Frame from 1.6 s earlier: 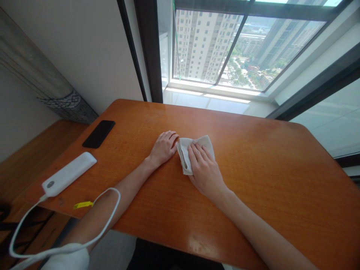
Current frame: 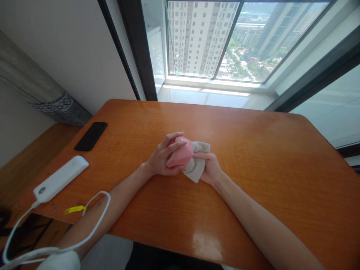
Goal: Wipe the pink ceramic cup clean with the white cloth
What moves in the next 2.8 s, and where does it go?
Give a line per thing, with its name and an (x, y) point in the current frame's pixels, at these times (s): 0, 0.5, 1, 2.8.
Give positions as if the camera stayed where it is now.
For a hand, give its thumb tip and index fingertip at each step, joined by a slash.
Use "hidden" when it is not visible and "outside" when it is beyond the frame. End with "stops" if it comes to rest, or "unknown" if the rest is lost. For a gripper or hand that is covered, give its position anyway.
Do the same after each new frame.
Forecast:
left hand: (183, 169)/(185, 142) (181, 161)/(183, 136) (181, 162)/(181, 135) (188, 172)/(188, 145)

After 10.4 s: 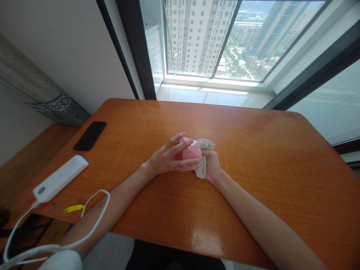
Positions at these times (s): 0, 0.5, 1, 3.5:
left hand: (188, 164)/(197, 161) (191, 166)/(188, 133) (189, 182)/(185, 138) (187, 169)/(195, 151)

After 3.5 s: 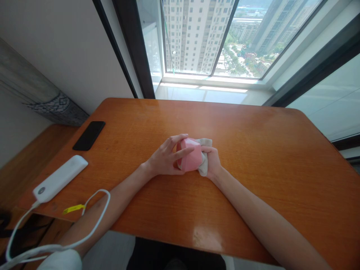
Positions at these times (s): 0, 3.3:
left hand: (186, 168)/(194, 149) (187, 174)/(186, 138)

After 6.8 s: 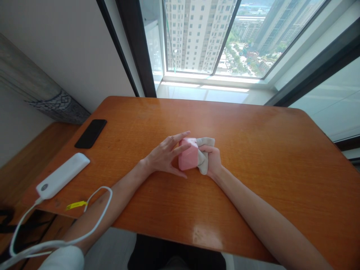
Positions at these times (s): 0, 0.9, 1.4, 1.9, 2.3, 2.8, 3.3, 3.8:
left hand: (185, 176)/(191, 144) (190, 164)/(187, 140) (181, 142)/(187, 141) (183, 178)/(189, 144) (187, 174)/(190, 140) (187, 149)/(184, 148) (182, 171)/(188, 140) (188, 174)/(193, 145)

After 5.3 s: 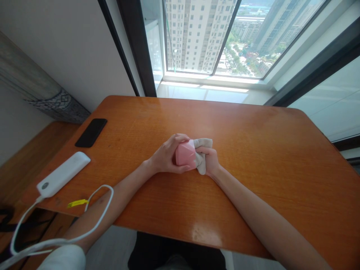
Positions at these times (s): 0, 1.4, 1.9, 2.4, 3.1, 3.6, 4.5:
left hand: (189, 168)/(189, 141) (189, 170)/(193, 144) (192, 162)/(188, 140) (183, 171)/(189, 139) (190, 164)/(188, 138) (182, 154)/(185, 131) (189, 163)/(187, 138)

